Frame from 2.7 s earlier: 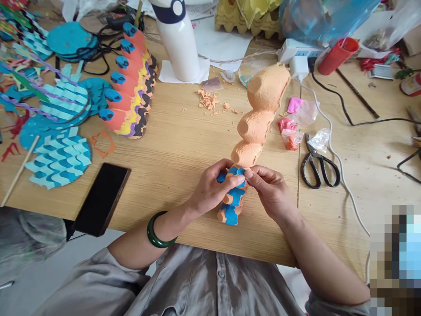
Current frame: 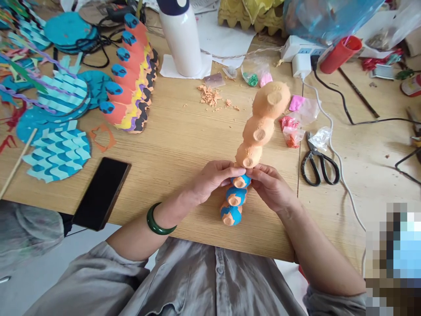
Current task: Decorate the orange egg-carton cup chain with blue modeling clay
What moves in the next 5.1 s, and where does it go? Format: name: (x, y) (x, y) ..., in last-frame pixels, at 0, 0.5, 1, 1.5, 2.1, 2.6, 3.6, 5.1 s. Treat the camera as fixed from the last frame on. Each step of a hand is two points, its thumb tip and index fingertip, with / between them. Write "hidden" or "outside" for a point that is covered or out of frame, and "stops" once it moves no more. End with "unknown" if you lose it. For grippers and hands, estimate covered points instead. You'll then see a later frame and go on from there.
orange egg-carton cup chain: (246, 167) (244, 161) (241, 156) (246, 153) (247, 153) (244, 152) (239, 157) (236, 162)
lump of blue modeling clay: hidden (222, 175) (221, 172) (221, 176) hidden hidden hidden (245, 166)
left hand: (246, 168)/(234, 181) (240, 161)/(227, 176) (238, 156)/(226, 173) (240, 159)/(237, 173) (240, 160)/(242, 164) (237, 150)/(228, 162) (242, 156)/(230, 170) (244, 168)/(250, 159)
right hand: (245, 169)/(243, 175) (247, 166)/(239, 173) (249, 168)/(243, 174) (255, 159)/(248, 166) (257, 161)/(254, 167) (253, 166)/(248, 171) (248, 157)/(249, 155) (247, 172)/(247, 165)

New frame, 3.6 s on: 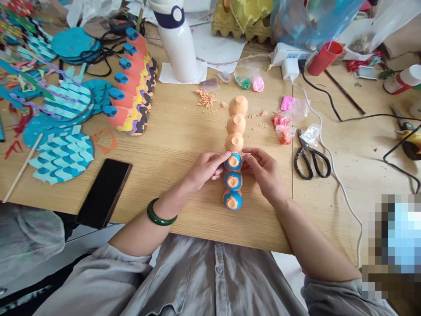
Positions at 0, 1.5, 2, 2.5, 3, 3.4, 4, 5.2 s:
lump of blue modeling clay: hidden (240, 160) (238, 159) (239, 163) (236, 163) (234, 159) (223, 150) (218, 164)
small strip of blue clay: hidden hidden hidden hidden hidden hidden (248, 153) (241, 161)
left hand: (236, 151)/(227, 166) (238, 161)/(244, 153) (240, 160)/(242, 154) (240, 159)/(242, 160) (240, 159)/(239, 161) (241, 162)/(242, 157) (225, 147)/(230, 142) (244, 169)/(245, 155)
right hand: (243, 153)/(244, 151) (241, 166)/(241, 158) (240, 167)/(239, 157) (237, 169)/(239, 160) (238, 170)/(236, 165) (240, 166)/(237, 161) (251, 153)/(247, 155) (242, 157)/(242, 165)

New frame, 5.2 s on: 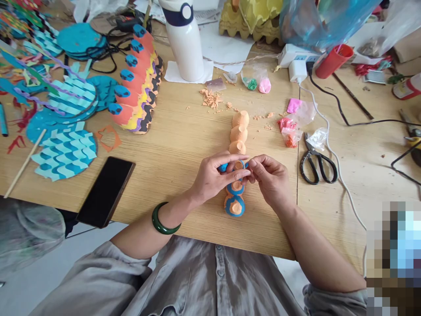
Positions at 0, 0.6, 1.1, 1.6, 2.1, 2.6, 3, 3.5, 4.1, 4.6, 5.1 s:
orange egg-carton cup chain: (237, 159) (237, 159) (237, 159) (237, 162) (235, 169) (234, 168) (236, 170) (243, 173) (245, 174) (243, 171) (240, 172)
lump of blue modeling clay: (224, 167) (221, 165) (211, 158) (214, 163) hidden hidden hidden hidden (222, 166) (221, 165) (219, 164)
left hand: (250, 173)/(251, 158) (244, 166)/(248, 154) (221, 153)/(225, 146) (229, 156)/(234, 148) (241, 160)/(234, 162) (245, 160)/(242, 163) (241, 158)/(240, 158) (245, 162)/(245, 158) (250, 171)/(250, 157) (245, 165)/(247, 148) (245, 166)/(246, 145)
right hand: (249, 161)/(248, 169) (249, 161)/(247, 164) (249, 155)/(249, 162) (251, 155)/(250, 161) (243, 163)/(244, 166) (242, 165)/(242, 166) (254, 162)/(251, 157) (251, 163)/(250, 146) (251, 164)/(252, 148) (252, 161)/(253, 146) (247, 169)/(254, 146)

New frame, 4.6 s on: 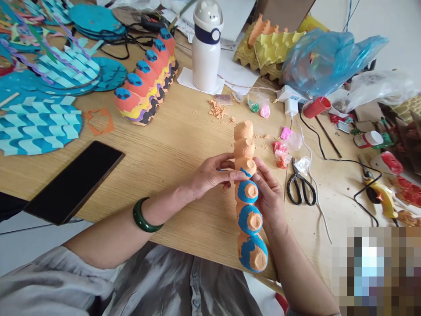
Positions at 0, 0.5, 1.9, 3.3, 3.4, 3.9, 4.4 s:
right hand: (252, 172)/(255, 159) (249, 179)/(257, 159) (252, 179)/(257, 161) (256, 171)/(255, 158) (259, 168)/(252, 166) (253, 175)/(246, 175) (258, 167)/(243, 174)

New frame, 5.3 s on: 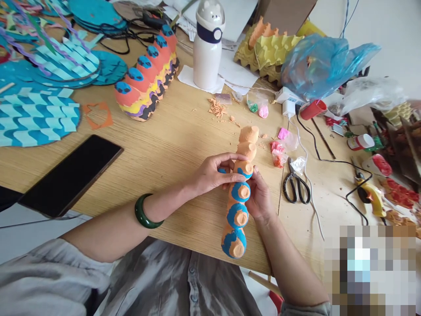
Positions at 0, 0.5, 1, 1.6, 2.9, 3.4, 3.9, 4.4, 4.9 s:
orange egg-carton cup chain: (241, 181) (243, 187) (244, 181) (242, 181) (231, 181) stops
lump of blue modeling clay: (222, 171) (221, 171) hidden hidden hidden hidden (212, 160) (241, 166) (242, 170)
small strip of blue clay: (243, 174) (246, 180) (247, 176) (245, 174) hidden (238, 172) (233, 170) stops
left hand: (249, 179)/(248, 160) (245, 177)/(250, 164) (248, 173)/(249, 160) (248, 178)/(248, 160) (247, 169)/(246, 172) (241, 165)/(237, 159) (236, 151)/(231, 156) (242, 164)/(250, 154) (246, 167)/(247, 164)
right hand: (252, 163)/(242, 170) (255, 167)/(241, 172) (253, 162)/(242, 172) (253, 162)/(242, 169) (247, 176)/(237, 187) (245, 166)/(237, 176) (245, 171)/(240, 169) (243, 176)/(245, 162) (243, 176)/(245, 167)

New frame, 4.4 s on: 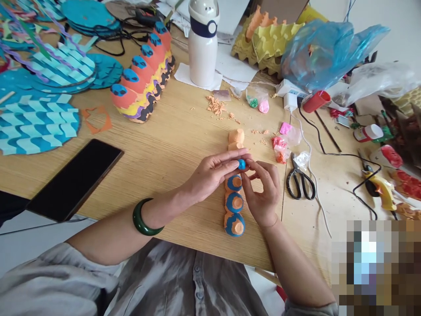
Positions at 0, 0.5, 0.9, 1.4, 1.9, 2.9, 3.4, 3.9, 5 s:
orange egg-carton cup chain: (234, 176) (234, 176) (234, 176) (234, 176) (234, 176) (238, 175) (234, 179) (236, 185) (237, 180)
lump of blue modeling clay: (241, 164) (242, 168) (243, 168) (242, 165) (224, 153) (218, 160) (215, 163) hidden (222, 170)
small strip of blue clay: (233, 168) (233, 168) (233, 168) (233, 168) (233, 168) (238, 166) (238, 170) (242, 178) (239, 174)
left hand: (241, 162)/(250, 151) (246, 165)/(247, 161) (249, 171)/(247, 165) (246, 170)/(247, 163) (225, 148)/(233, 148) (225, 165)/(232, 164) (243, 165)/(236, 169) (246, 170)/(241, 178) (239, 162)/(237, 173)
right hand: (243, 174)/(245, 160) (243, 174)/(245, 165) (244, 174)/(245, 171) (243, 174)/(245, 168) (256, 163)/(252, 163) (252, 162)/(247, 161) (251, 165)/(247, 164) (246, 173)/(240, 167) (251, 167)/(245, 159)

